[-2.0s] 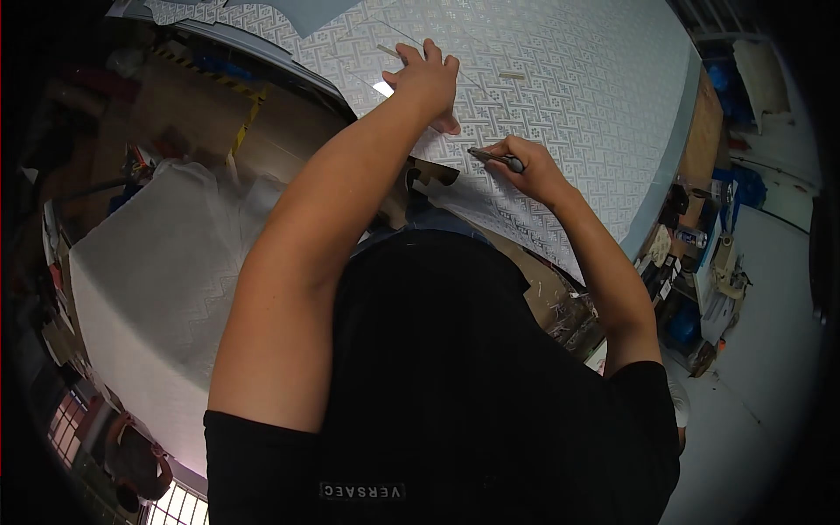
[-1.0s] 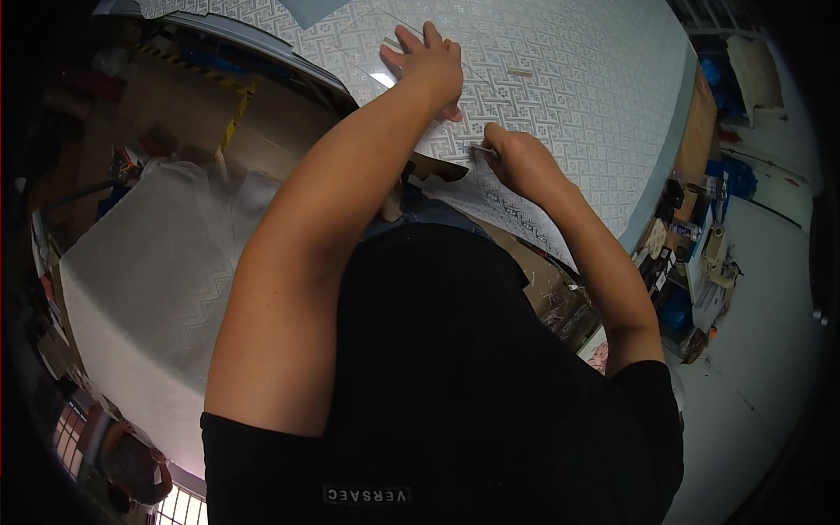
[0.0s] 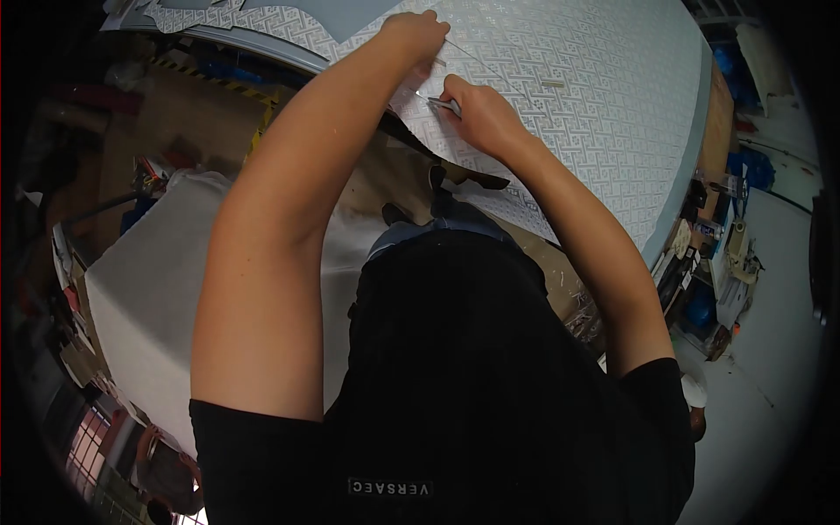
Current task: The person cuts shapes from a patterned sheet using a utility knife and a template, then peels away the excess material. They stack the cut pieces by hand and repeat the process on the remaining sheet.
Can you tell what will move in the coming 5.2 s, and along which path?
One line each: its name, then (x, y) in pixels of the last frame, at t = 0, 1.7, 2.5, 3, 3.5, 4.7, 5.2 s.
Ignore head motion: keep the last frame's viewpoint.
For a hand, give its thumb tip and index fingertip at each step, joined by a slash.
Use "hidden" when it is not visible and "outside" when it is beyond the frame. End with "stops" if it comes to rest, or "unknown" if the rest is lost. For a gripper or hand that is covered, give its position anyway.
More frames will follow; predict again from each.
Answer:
grey utility knife: (444, 105) (397, 67) (382, 57) (466, 101) (558, 111) (564, 216) (559, 217)
clear plastic template: (440, 94) (440, 94) (440, 94) (414, 100) (454, 98) outside outside
large white patterned sheet: (591, 98) (591, 98) (591, 98) (591, 98) (591, 98) (591, 98) (544, 4)
patterned cut piece: hidden hidden hidden (430, 107) (466, 105) outside outside
right hand: (445, 110)/(449, 95) (397, 71)/(402, 56) (382, 62)/(383, 46) (459, 104)/(460, 89) (552, 116)/(558, 94) (562, 203)/(571, 206) (554, 205)/(562, 209)

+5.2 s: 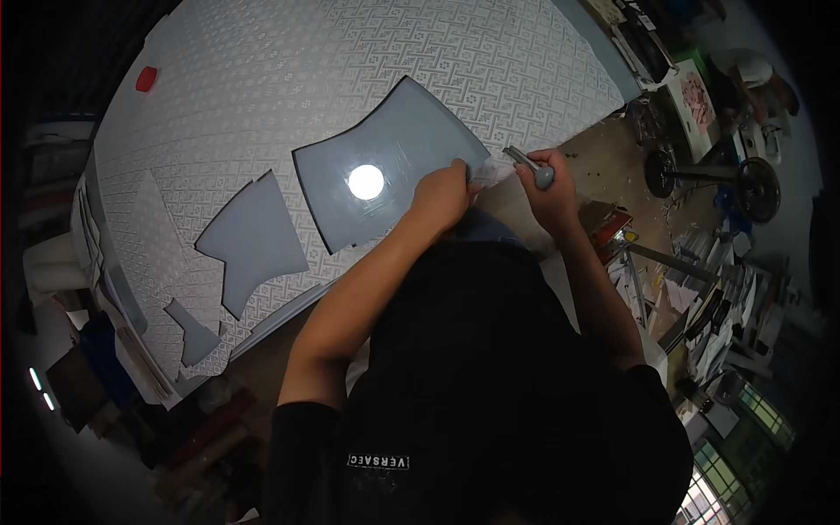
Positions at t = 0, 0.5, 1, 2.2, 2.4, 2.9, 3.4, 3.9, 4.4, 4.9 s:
grey utility knife: (532, 167) (502, 191) (493, 180) (266, 208) (255, 235) (248, 236) (250, 234) (250, 232) (251, 242) (257, 244)
large white patterned sheet: (315, 66) (316, 75) (315, 80) (204, 141) stops
patterned cut piece: (157, 223) (157, 223) (157, 223) (157, 223) (157, 223) (157, 223) (157, 223) (196, 246) (169, 316) (175, 325)
patterned cut piece: (194, 282) (194, 282) (194, 282) (194, 282) (194, 282) (220, 276) (107, 330) (218, 277) (182, 324) (180, 326)
left hand: (474, 187)/(456, 175) (460, 183)/(470, 173) (459, 183)/(467, 174) (224, 332)/(218, 327) (188, 313)/(179, 311) (165, 273)/(159, 277) (79, 334)/(75, 328) (170, 245)/(154, 233) (148, 334)/(141, 332) (163, 354)/(161, 359)
right hand: (518, 167)/(526, 158) (495, 193)/(503, 186) (484, 179)/(494, 172) (278, 216)/(277, 214) (271, 249)/(264, 237) (267, 251)/(258, 242) (268, 248)/(259, 236) (268, 248)/(259, 236) (268, 250)/(256, 237) (276, 252)/(264, 236)

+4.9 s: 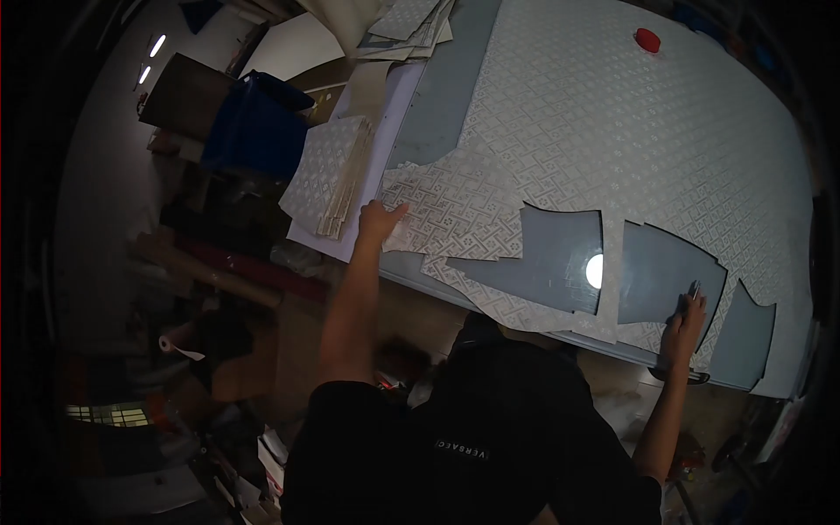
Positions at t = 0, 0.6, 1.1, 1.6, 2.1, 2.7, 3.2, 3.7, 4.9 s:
patterned cut piece: (457, 207) (462, 211) (480, 204) (533, 217) (529, 237) (374, 133) (340, 177) (342, 178) (339, 170)
patterned cut piece: (457, 214) (456, 215) (472, 208) (525, 218) (520, 238) (331, 139) (323, 176) (323, 175) (336, 170)
patterned cut piece: (440, 210) (442, 211) (456, 200) (523, 212) (518, 233) (311, 142) (315, 175) (314, 173) (334, 170)
left hand: (407, 210)/(382, 205) (405, 201)/(397, 196) (400, 210)/(400, 199) (449, 205)/(445, 195) (457, 228)/(458, 213) (277, 154)/(286, 145) (297, 198)/(300, 197) (296, 199)/(299, 201) (300, 177)/(290, 176)
right hand: (682, 315)/(687, 296) (509, 191)/(533, 188) (527, 233)/(544, 217) (580, 251)/(585, 234) (584, 254)/(586, 245) (487, 129)/(498, 91) (555, 259)/(558, 249) (558, 261)/(557, 254) (551, 262)/(553, 257)

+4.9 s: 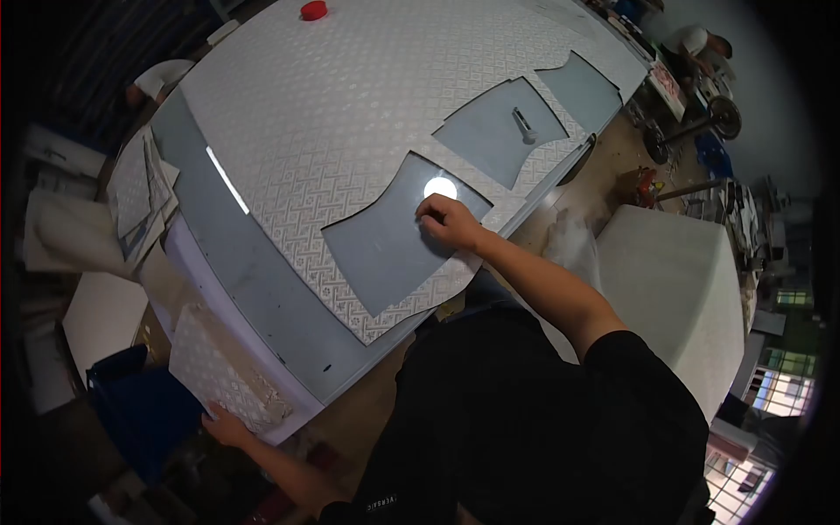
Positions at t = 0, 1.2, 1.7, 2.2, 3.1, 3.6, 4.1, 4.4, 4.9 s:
grey utility knife: (524, 125) (546, 72) (535, 69) (547, 72) (560, 82) (553, 97) (554, 98) (558, 100) (584, 107)
large white patterned sheet: (367, 98) (367, 98) (468, 42) (460, 34) (446, 38) (438, 60) (410, 67) (408, 70) (410, 78)
patterned cut piece: (220, 367) (189, 366) stops
left hand: (208, 404)/(202, 413) (382, 154)/(387, 162) (400, 138)/(415, 137) (422, 128)/(436, 136) (434, 133)/(449, 143) (454, 186)/(466, 198) (308, 257)/(287, 285) (308, 259)/(300, 286) (303, 280)/(290, 303)
right hand: (426, 219)/(422, 214) (543, 66)/(541, 78) (529, 69)/(525, 80) (543, 73)/(542, 84) (554, 78)/(558, 90) (546, 93)/(553, 100) (546, 97)/(554, 98) (550, 100)/(557, 102) (581, 100)/(585, 106)

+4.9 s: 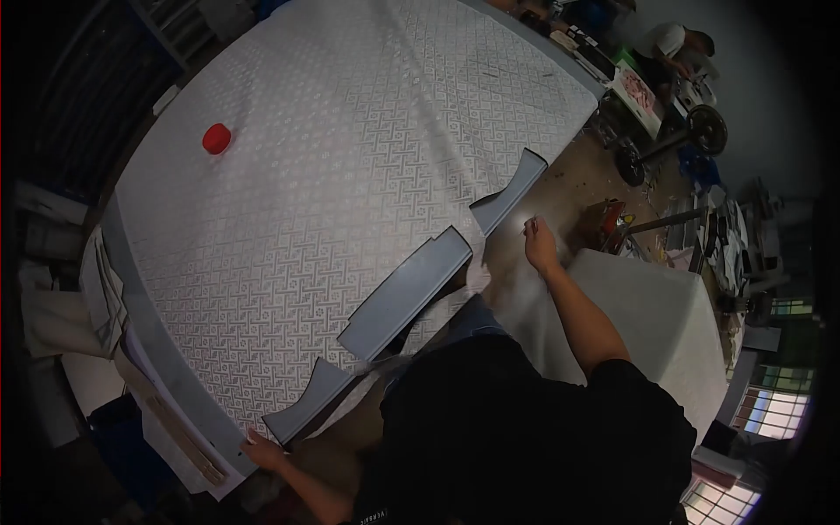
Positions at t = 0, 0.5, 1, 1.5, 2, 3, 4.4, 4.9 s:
grey utility knife: (530, 227) (574, 81) (570, 75) (519, 93) (384, 182) (208, 166) (434, 103) (268, 315)
clear plastic template: (514, 81) (514, 81) (514, 81) (513, 85) (373, 168) (219, 154) (440, 95) (252, 317)
large white patterned sheet: (328, 184) (405, 109) (404, 114) (221, 346) stops
left hand: (247, 428)/(243, 438) (336, 310)/(310, 314) (384, 254)/(351, 250) (392, 262)/(358, 261) (381, 267)/(351, 266) (282, 340)/(253, 341) (281, 339)/(250, 340) (259, 401)/(232, 392)
right hand: (527, 221)/(531, 226) (570, 85)/(576, 85) (566, 78)/(571, 82) (526, 95)/(513, 82) (393, 173)/(365, 167) (214, 175)/(212, 153) (435, 112)/(443, 97) (275, 311)/(250, 302)

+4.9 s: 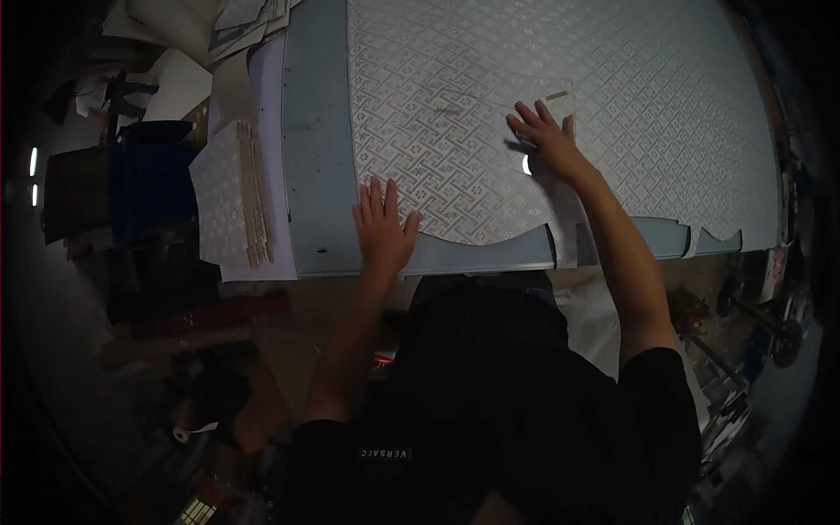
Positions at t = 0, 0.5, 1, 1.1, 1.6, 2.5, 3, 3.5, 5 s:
grey utility knife: (518, 144) (539, 165) (587, 193) (590, 187) (571, 190) (563, 192) (568, 189) (566, 191) (579, 222)
clear plastic template: (505, 131) (475, 179) (483, 183) (481, 183) (481, 183) (480, 182) (480, 183) (477, 184) (487, 181)
left hand: (419, 214)/(394, 182) (429, 215)/(409, 178) (441, 212)/(419, 179) (438, 212)/(415, 180) (435, 211)/(409, 182) stops
right hand: (529, 148)/(513, 117) (543, 174)/(537, 153) (584, 205)/(580, 193) (578, 203)/(575, 192) (539, 199)/(551, 180) (529, 210)/(541, 192) (531, 208)/(542, 191) (531, 208)/(542, 192) (573, 223)/(582, 219)

